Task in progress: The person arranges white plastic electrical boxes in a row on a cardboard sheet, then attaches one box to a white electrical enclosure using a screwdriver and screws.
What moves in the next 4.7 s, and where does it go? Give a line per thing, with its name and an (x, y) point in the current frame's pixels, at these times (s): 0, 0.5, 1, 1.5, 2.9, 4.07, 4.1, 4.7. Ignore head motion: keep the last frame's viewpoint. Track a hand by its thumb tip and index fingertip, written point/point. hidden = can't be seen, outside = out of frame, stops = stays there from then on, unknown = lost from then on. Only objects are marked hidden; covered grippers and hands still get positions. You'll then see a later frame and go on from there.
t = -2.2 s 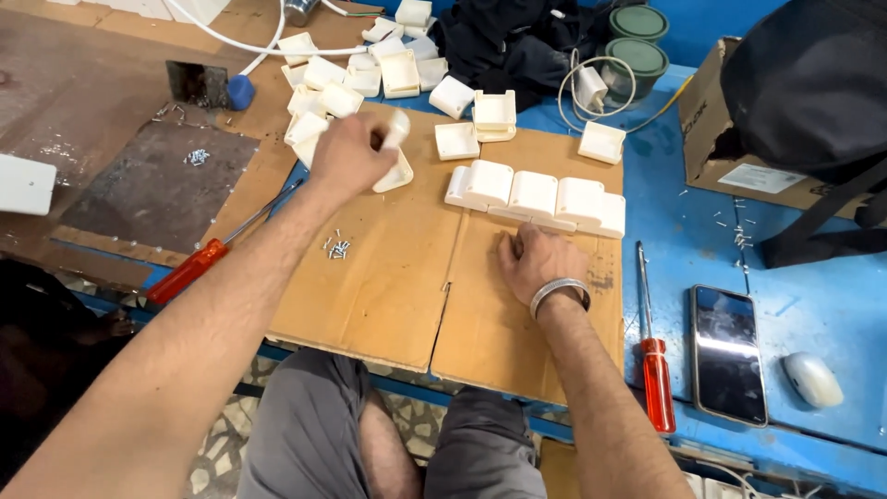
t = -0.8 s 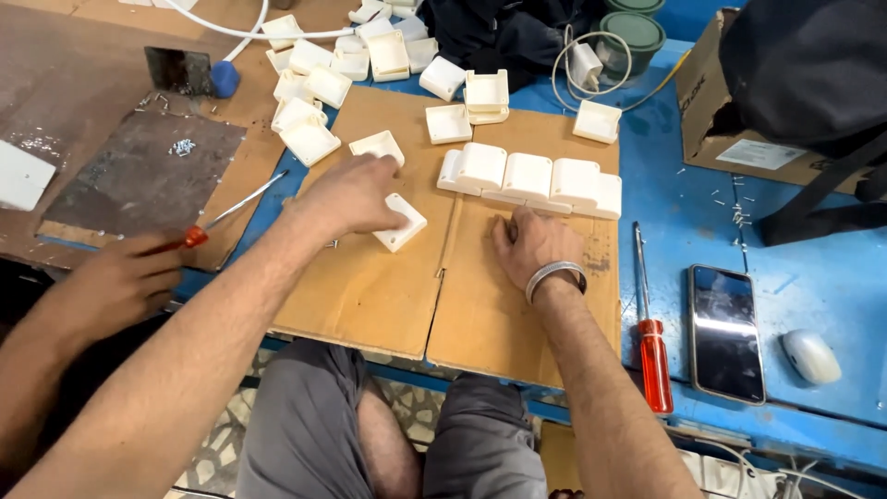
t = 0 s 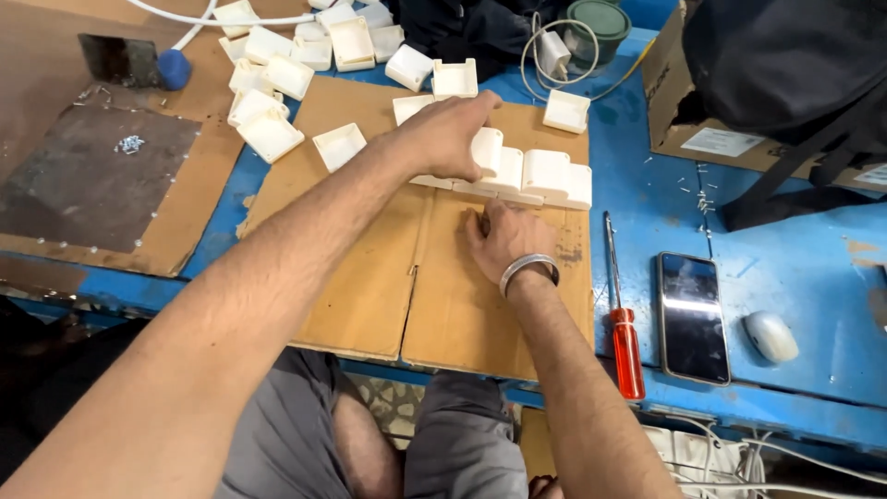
white plastic box: (340, 146) (340, 146) (360, 180) (377, 200) (537, 156) (527, 158) stops
white plastic box: (455, 78) (455, 78) (455, 78) (455, 78) (455, 78) (439, 83) (433, 79) (382, 173)
left hand: (479, 180)/(496, 102) (399, 127)/(390, 89) (359, 176)/(358, 143) (376, 229)/(395, 183) (525, 182)/(555, 96) (423, 112)/(421, 101) (420, 113)/(415, 101) (378, 156)/(372, 177)

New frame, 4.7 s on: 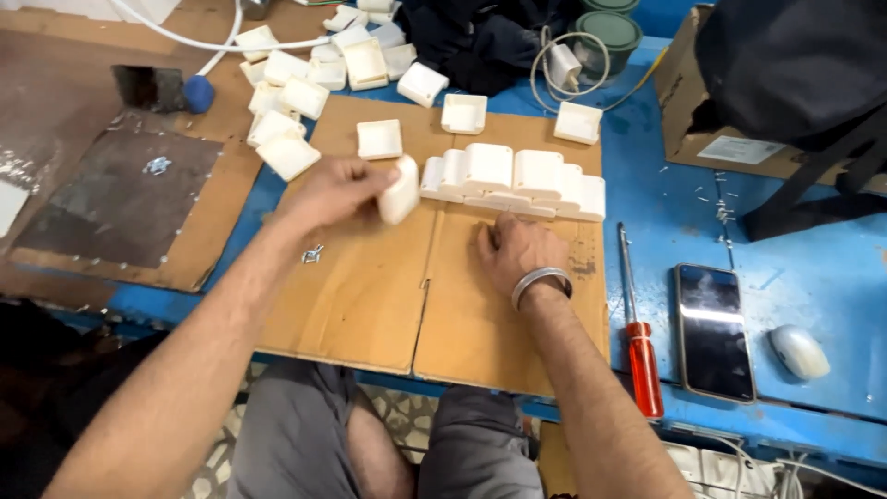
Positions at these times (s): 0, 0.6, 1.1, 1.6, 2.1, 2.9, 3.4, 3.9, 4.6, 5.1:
white plastic box: (398, 190) (394, 242) (415, 253) (456, 192) (521, 162) stops
left hand: (394, 174)/(388, 194) (354, 247)/(369, 206) (403, 279)/(425, 227) (450, 222)/(447, 153) (516, 187)/(520, 121) (430, 260)/(423, 244) (431, 262)/(423, 253) (435, 261)/(427, 252) (427, 258)/(422, 251) (425, 250)/(420, 241)
right hand: (483, 232)/(500, 242) (483, 232)/(502, 244) (484, 231)/(502, 243) (482, 233)/(501, 242) (483, 233)/(502, 243) (477, 233)/(498, 244) (460, 283)/(478, 287) (454, 300)/(470, 303) (444, 303)/(462, 304) (446, 291)/(472, 294)

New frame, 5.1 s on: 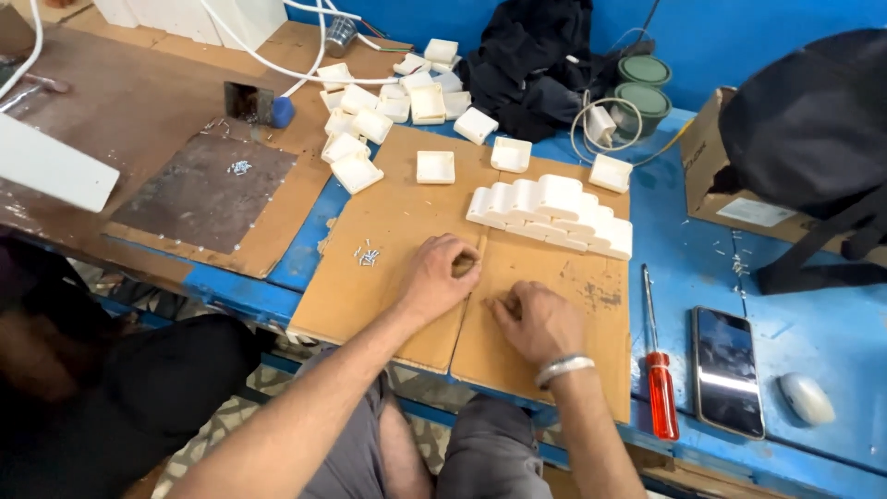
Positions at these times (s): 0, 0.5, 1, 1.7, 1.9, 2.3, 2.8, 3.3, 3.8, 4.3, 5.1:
white plastic box: (435, 168) (442, 151) (438, 163) (442, 191) (450, 195) (454, 198) (444, 201) stops
white plastic box: (510, 154) (510, 154) (510, 154) (510, 154) (510, 154) (510, 154) (510, 154) (510, 129) (444, 263) (464, 220) (473, 197)
left hand: (473, 264)/(469, 255) (459, 153)/(449, 133) (435, 160)/(428, 139) (436, 211)/(432, 181) (442, 215)/(442, 185) (449, 217)/(445, 188) (483, 163)/(492, 146) (500, 150)/(485, 146) (430, 237)/(426, 244) (446, 254)/(443, 204) (454, 200)/(475, 146)

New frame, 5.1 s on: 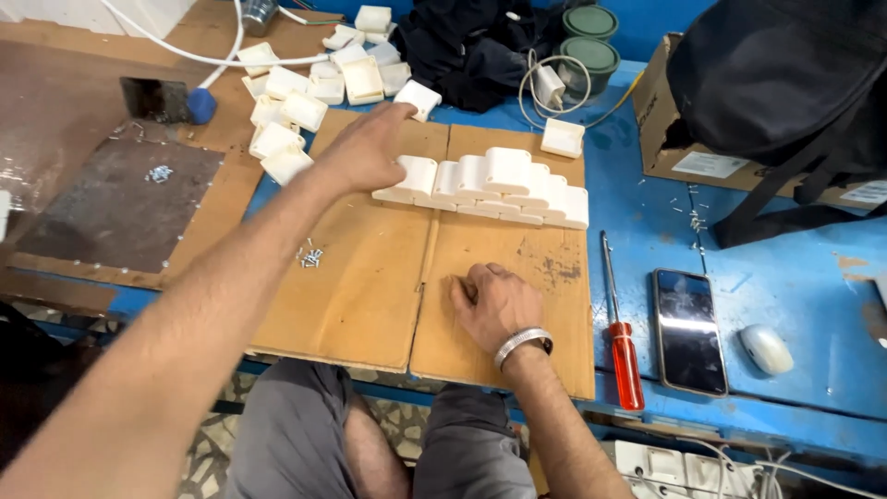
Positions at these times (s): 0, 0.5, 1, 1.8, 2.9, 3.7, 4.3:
white plastic box: (416, 175) (395, 164) stops
white plastic box: (561, 137) (561, 137) (556, 131) (544, 216) (429, 160) stops
left hand: (401, 178)/(418, 119) (424, 228)/(422, 224) (423, 228)/(419, 224) (427, 228)/(423, 226) (431, 191)/(435, 137) (413, 138)/(397, 94) (417, 110)/(398, 84)
right hand: (454, 283)/(475, 298) (462, 271)/(481, 284) (553, 126)/(560, 112) (562, 215)/(584, 185) (429, 287)/(438, 261) (429, 287)/(432, 267) (422, 277)/(430, 271)

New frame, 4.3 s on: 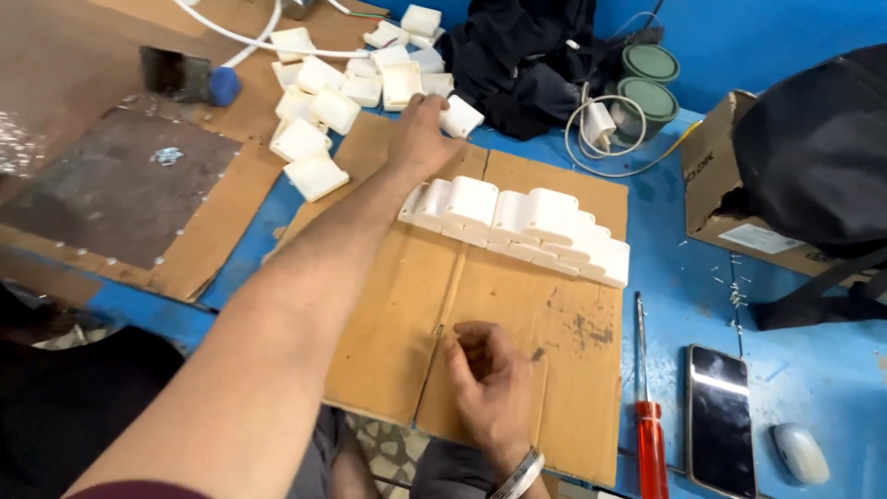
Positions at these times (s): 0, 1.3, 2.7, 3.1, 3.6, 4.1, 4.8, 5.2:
white plastic box: (460, 118) (491, 306) (493, 212) (509, 208) (507, 198) stops
white plastic box: (402, 83) (402, 83) (402, 83) (402, 83) (402, 83) (407, 74) (381, 47) (498, 289)
left hand: (461, 142)/(444, 111) (483, 349)/(457, 291) (478, 248)/(487, 185) (497, 235)/(504, 183) (475, 189)/(463, 154) (427, 124)/(429, 97) (389, 49)/(380, 42) (475, 296)/(473, 251)
right hand: (450, 340)/(459, 332) (499, 332)/(498, 320) (523, 333)/(524, 309) (505, 334)/(510, 312) (501, 332)/(503, 312) (493, 322)/(495, 308) (494, 322)/(497, 311) (510, 327)/(518, 301)

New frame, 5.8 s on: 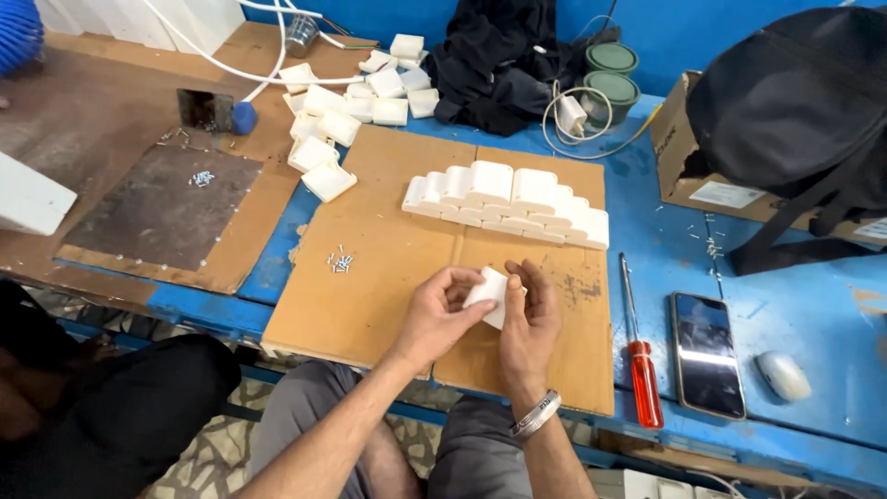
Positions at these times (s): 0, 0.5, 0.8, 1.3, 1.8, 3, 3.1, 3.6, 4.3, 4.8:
white plastic box: (488, 297) (479, 274) (475, 280) (526, 173) stops
left hand: (487, 304)/(477, 277) (462, 277)/(460, 254) (470, 278)/(465, 252) (474, 273)/(473, 258) (483, 278)/(482, 264) (484, 291)/(486, 282) (485, 291)/(485, 281) (482, 291)/(484, 283) (446, 259)/(448, 252) (127, 16)/(122, 13)
right hand: (515, 283)/(525, 264) (477, 298)/(504, 257) (464, 304)/(499, 252) (511, 199)/(531, 148) (518, 260)/(531, 249) (481, 310)/(488, 304) (483, 310)/(488, 302) (482, 309)/(487, 303) (440, 284)/(444, 278) (321, 257)/(323, 266)

